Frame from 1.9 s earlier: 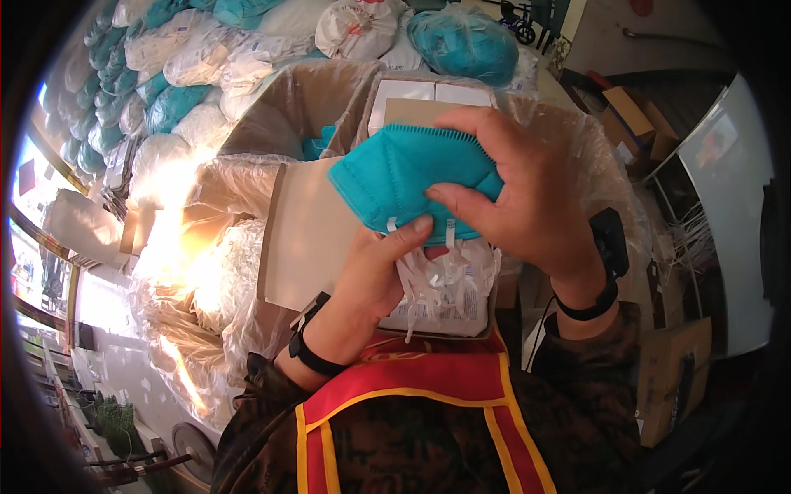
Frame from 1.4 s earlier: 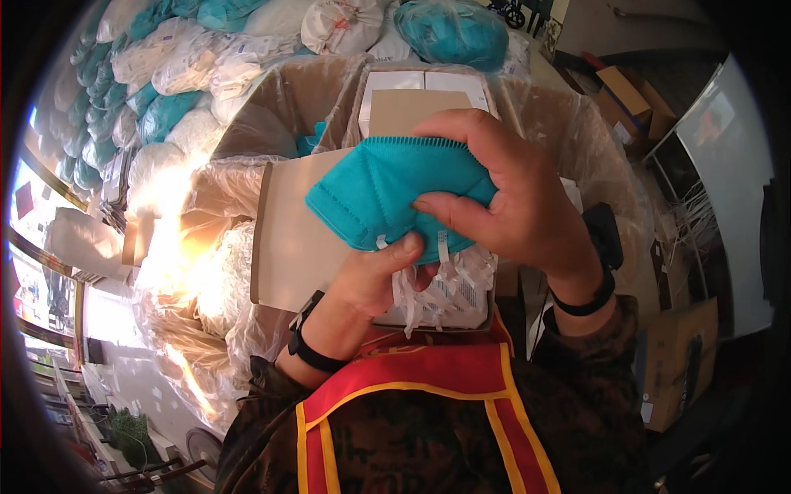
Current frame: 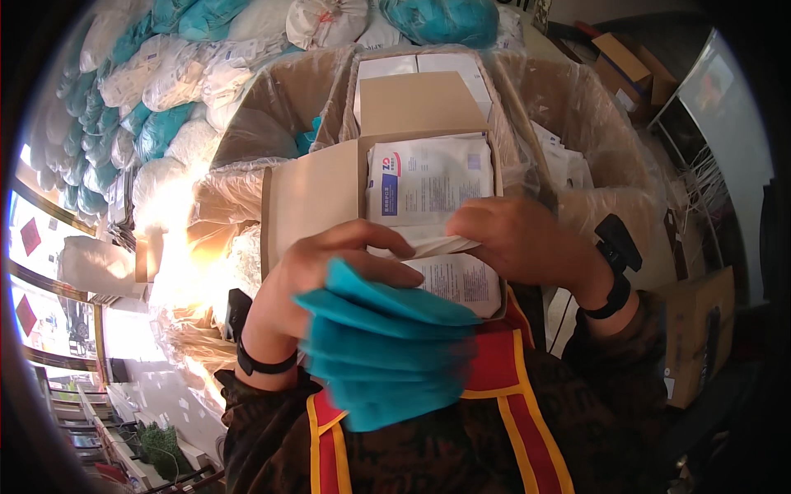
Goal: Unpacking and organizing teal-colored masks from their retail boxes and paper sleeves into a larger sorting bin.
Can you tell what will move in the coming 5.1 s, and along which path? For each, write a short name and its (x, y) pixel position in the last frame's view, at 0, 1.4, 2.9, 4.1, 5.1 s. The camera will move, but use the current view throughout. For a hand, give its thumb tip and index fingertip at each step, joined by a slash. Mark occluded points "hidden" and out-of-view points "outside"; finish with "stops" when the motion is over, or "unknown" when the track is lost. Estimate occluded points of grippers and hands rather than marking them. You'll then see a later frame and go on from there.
stack of teal masks: (389, 346) (361, 337) (407, 325) (375, 294) (198, 178)
left hand: (386, 304)/(406, 275) (336, 332)/(331, 295) (368, 317)/(410, 315) (339, 292)/(340, 256) (206, 183)/(237, 148)
right hand: (463, 247)/(460, 234) (559, 358)/(580, 339) (415, 266)/(405, 265) (514, 303)/(521, 297) (485, 186)/(480, 224)

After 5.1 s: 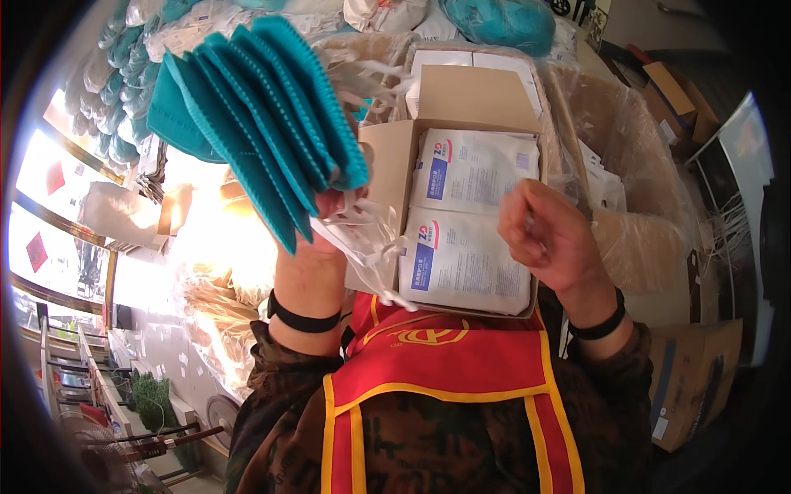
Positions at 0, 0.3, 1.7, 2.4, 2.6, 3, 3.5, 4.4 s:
stack of teal masks: (260, 123) (278, 131) (325, 98) (306, 109) (309, 110) (314, 105) (249, 127) (207, 145)
left hand: (267, 130)/(305, 102) (302, 124)/(380, 100) (305, 118)/(362, 103) (292, 126)/(361, 110) (295, 127)/(359, 107) (307, 118)/(362, 97) (251, 132)/(307, 100) (236, 145)/(280, 105)
right hand: (535, 184)/(525, 220) (444, 181)/(420, 221) (430, 269)/(424, 268) (433, 276)/(430, 282) (428, 284)/(429, 294) (414, 287)/(422, 305) (433, 274)/(422, 278) (470, 251)/(464, 272)

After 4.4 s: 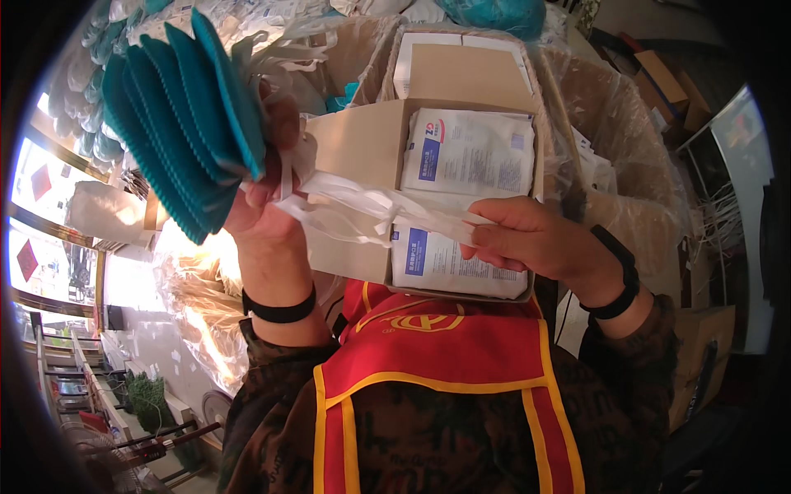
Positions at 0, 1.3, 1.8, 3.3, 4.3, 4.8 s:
stack of teal masks: (185, 126) (363, 284) (355, 182) (280, 84) (218, 96) (210, 82)
left hand: (217, 124)/(264, 80) (333, 274)/(328, 231) (338, 191)/(337, 164) (283, 106)/(326, 65) (218, 108)/(251, 75) (228, 104)/(258, 77)
right hand: (468, 232)/(461, 255) (580, 340)/(596, 322) (614, 230)/(612, 259) (463, 219)/(464, 233) (577, 211)/(560, 237) (455, 214)/(435, 214)

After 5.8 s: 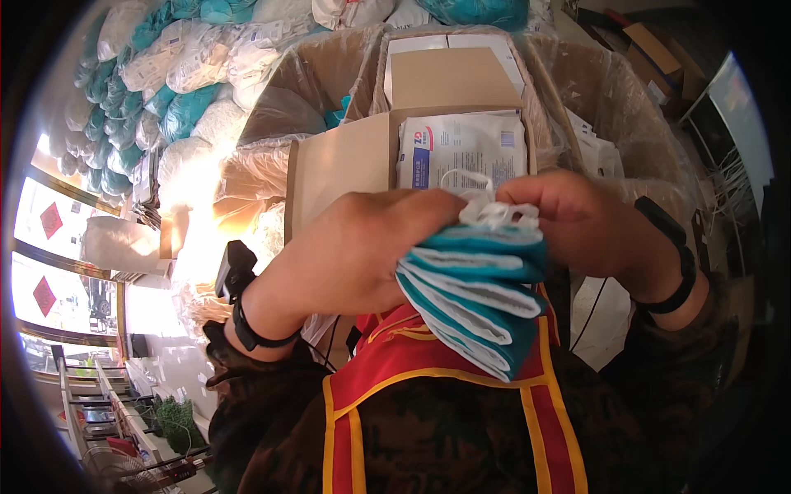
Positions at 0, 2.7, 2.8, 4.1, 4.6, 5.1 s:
stack of teal masks: (476, 294) (350, 186) (354, 186) (532, 134) (496, 159) (481, 162)
left hand: (440, 271)/(454, 222) (339, 191)/(333, 165) (343, 191)/(341, 168) (402, 221)/(396, 176) (437, 221)/(486, 199) (413, 199)/(444, 163)
right hand: (496, 231)/(487, 245) (658, 285)/(653, 283) (659, 285)/(654, 283) (540, 144)/(531, 95) (502, 139)/(478, 105) (520, 171)/(479, 158)

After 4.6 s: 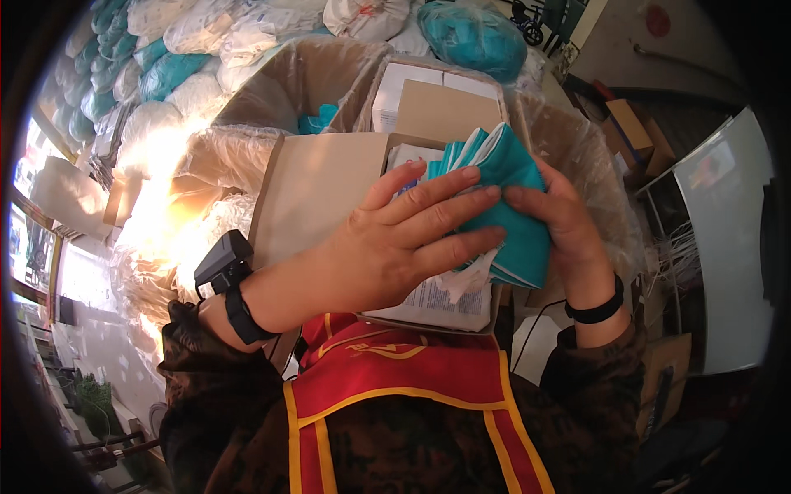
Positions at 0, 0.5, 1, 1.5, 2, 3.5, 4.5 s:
stack of teal masks: (501, 204) (484, 202) (429, 236) (428, 341) (387, 239) (422, 187) (398, 338)
bunch of white ear straps: hidden hidden (479, 271) (526, 409) (574, 279) (490, 236) (564, 416)
left hand: (431, 246)/(487, 237) (415, 221)/(460, 196) (402, 253)/(426, 221) (384, 366)/(389, 354) (346, 270)/(344, 262) (383, 220)/(388, 214) (352, 357)/(348, 343)
right hand: (514, 188)/(492, 153) (511, 218)/(475, 198) (479, 306)/(486, 300) (532, 434)/(529, 427) (579, 287)/(557, 280) (491, 240)/(468, 233) (559, 453)/(553, 428)

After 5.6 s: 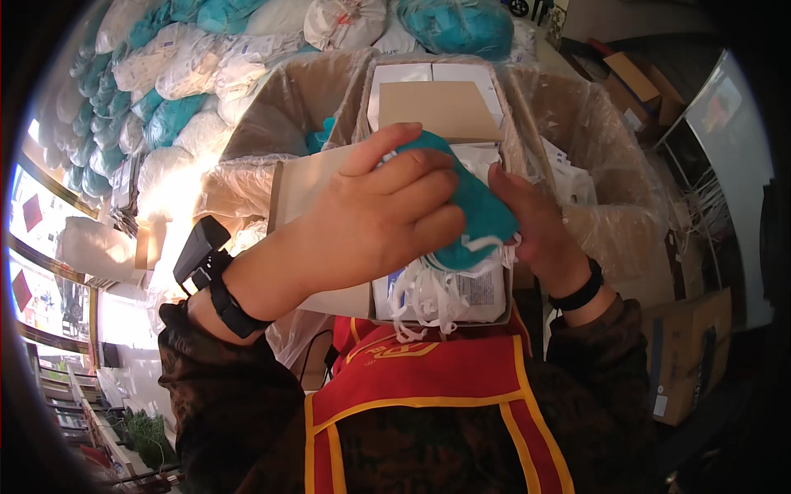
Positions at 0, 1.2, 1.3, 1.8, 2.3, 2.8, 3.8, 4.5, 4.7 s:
stack of teal masks: (463, 204) (405, 360) (299, 263) (407, 171) (408, 160) (345, 133) (417, 126) (428, 348) (333, 285)
bunch of white ear straps: hidden (577, 414) (643, 315) (503, 187) (472, 200) (538, 201) (452, 294) (533, 420) (616, 332)
left hand: (421, 223)/(434, 218) (346, 376)/(348, 357) (289, 321)/(287, 295) (365, 203)/(373, 192) (370, 182)/(412, 162) (318, 170)/(330, 154) (383, 158)/(402, 141) (397, 378)/(400, 368) (318, 341)/(319, 320)
right hand: (491, 171)/(460, 180) (583, 439)/(580, 408) (634, 352)/(619, 327) (526, 165)/(480, 170) (489, 180)/(442, 198) (528, 206)/(512, 204) (450, 323)/(431, 300) (535, 442)/(517, 426) (605, 366)/(591, 346)

